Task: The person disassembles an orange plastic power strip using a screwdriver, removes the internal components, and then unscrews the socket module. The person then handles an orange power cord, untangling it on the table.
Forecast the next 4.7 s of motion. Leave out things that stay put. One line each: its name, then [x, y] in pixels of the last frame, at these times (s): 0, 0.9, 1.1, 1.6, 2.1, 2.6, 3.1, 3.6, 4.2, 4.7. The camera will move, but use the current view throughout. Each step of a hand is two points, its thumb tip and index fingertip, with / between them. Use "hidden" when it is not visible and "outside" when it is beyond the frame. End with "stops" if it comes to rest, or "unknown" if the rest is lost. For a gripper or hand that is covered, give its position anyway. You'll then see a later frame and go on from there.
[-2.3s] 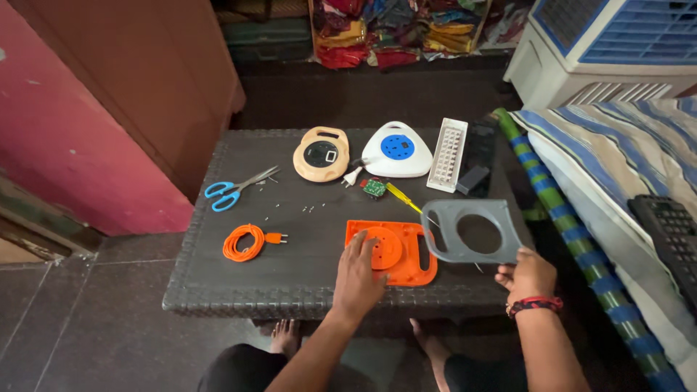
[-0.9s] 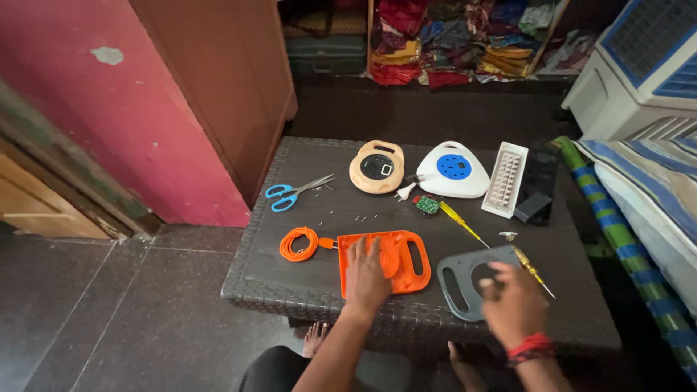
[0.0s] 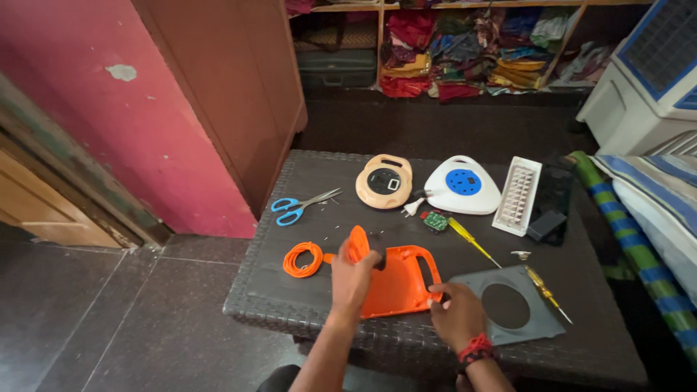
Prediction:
grey plastic cover with round hole: [503, 306] [503, 306] [503, 306] [503, 306] [503, 306] [454, 284] [477, 272] [477, 272] [475, 289] [504, 299]
orange plastic casing with handle: [396, 282] [381, 288] [379, 288] [353, 282] [344, 269] stops
round orange socket module: [358, 246] [288, 268] [274, 269] [267, 268] [353, 267] [401, 269] [425, 262] [472, 270] [407, 264] [422, 283]
dark grey round plastic cup: [376, 256] [298, 263] [284, 264] [276, 258] [369, 269] [426, 276] [492, 264] [577, 283] [599, 303] [599, 303]
coiled orange power cord: [303, 259] [295, 258] [282, 260] [263, 262] stops
left hand: [376, 255]/[359, 237] [297, 267]/[292, 260] [282, 264]/[278, 262] [280, 263]/[272, 256] [368, 272]/[345, 245] [412, 267]/[408, 257] [429, 247]/[440, 257] [457, 252]/[492, 256] [398, 256]/[389, 249] [416, 286]/[412, 261]
right hand: [432, 301]/[432, 289] [427, 301]/[427, 286] [425, 301]/[421, 290] [399, 296]/[401, 281] [437, 288]/[453, 262] [426, 289]/[435, 258] [489, 265]/[492, 249] [554, 287]/[601, 273] [499, 304]/[498, 292] [556, 294]/[550, 279]

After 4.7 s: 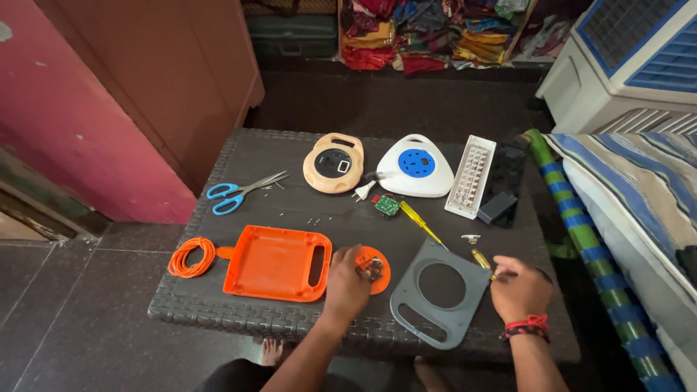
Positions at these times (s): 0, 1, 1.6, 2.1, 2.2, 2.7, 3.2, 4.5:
round orange socket module: [368, 270] [377, 272] [376, 277] [382, 272] [381, 274] [372, 279] [370, 284] [369, 283]
amber-handled tester screwdriver: [487, 266] [486, 278] [437, 254] [412, 236] [412, 234] [403, 228] [378, 235] [365, 243]
left hand: [362, 274]/[358, 248] [386, 328]/[392, 305] [368, 293]/[370, 279] [388, 295]/[383, 253] [384, 293]/[382, 261] [381, 292]/[380, 275] [381, 303]/[378, 285] [379, 297]/[377, 287]
right hand: [500, 276]/[495, 261] [487, 283]/[492, 284] [443, 254]/[441, 249] [404, 245]/[444, 221] [407, 241]/[443, 221] [409, 233]/[436, 213] [379, 244]/[398, 221] [386, 240]/[375, 226]

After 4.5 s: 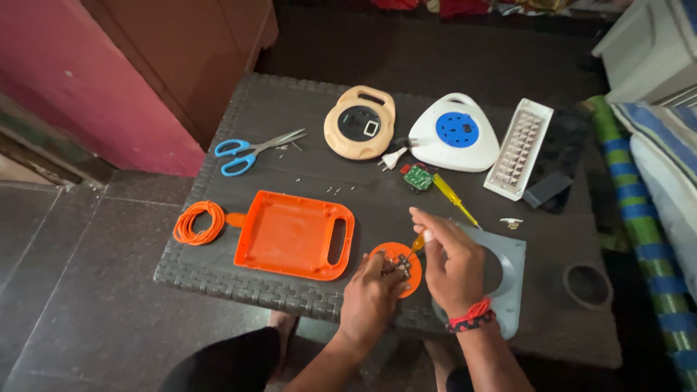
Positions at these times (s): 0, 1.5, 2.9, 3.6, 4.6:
orange plastic casing with handle: [294, 235] [294, 235] [572, 266] [569, 277] [569, 277]
round orange socket module: [395, 269] [399, 280] [399, 280] [399, 280] [368, 262]
amber-handled tester screwdriver: [417, 244] [461, 267] [526, 347] [462, 281] [406, 239]
left hand: [406, 286]/[405, 274] [346, 284]/[332, 233] [406, 322]/[410, 283] [359, 281]/[347, 269] [363, 264]/[362, 236]
right hand: [427, 228]/[416, 210] [481, 227]/[465, 218] [581, 295]/[563, 298] [454, 282]/[481, 245] [400, 230]/[408, 236]

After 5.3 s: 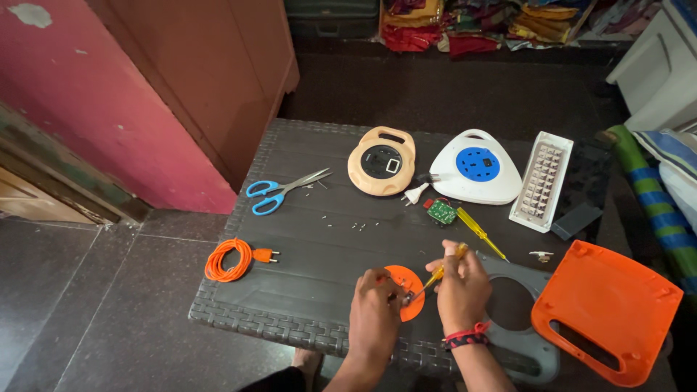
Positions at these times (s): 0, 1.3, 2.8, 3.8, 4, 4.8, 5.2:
amber-handled tester screwdriver: [439, 272] [436, 257] [439, 271] [439, 264] [434, 265] [429, 268] [424, 270]
left hand: [399, 296]/[398, 293] [400, 295]/[384, 307] [402, 292]/[392, 311] stops
right hand: [450, 247]/[443, 243] [443, 246]/[456, 218] [437, 254]/[448, 232] [447, 252]/[450, 220] [449, 252]/[450, 221] [439, 255]/[431, 234] [429, 259]/[423, 237]

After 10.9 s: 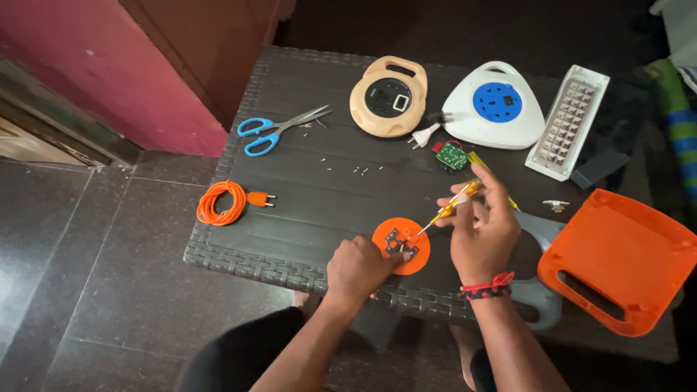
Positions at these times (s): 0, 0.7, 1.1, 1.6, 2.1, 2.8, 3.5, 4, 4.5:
amber-handled tester screwdriver: [446, 209] [411, 213] [413, 212] [409, 214] [403, 223] [411, 222] [417, 216] [414, 218] [405, 220]
left hand: [410, 256]/[375, 264] [412, 253]/[383, 279] [413, 253]/[383, 276] [413, 253]/[385, 275] [410, 253]/[383, 268] [413, 253]/[386, 272] [415, 252]/[384, 269] [416, 252]/[386, 270] [416, 254]/[378, 261]
right hand: [462, 192]/[472, 165] [420, 205]/[424, 182] [422, 204]/[425, 183] [416, 206]/[417, 187] [405, 210]/[406, 198] [415, 206]/[421, 189] [425, 201]/[436, 189] [415, 203]/[433, 195] [411, 216]/[401, 197]

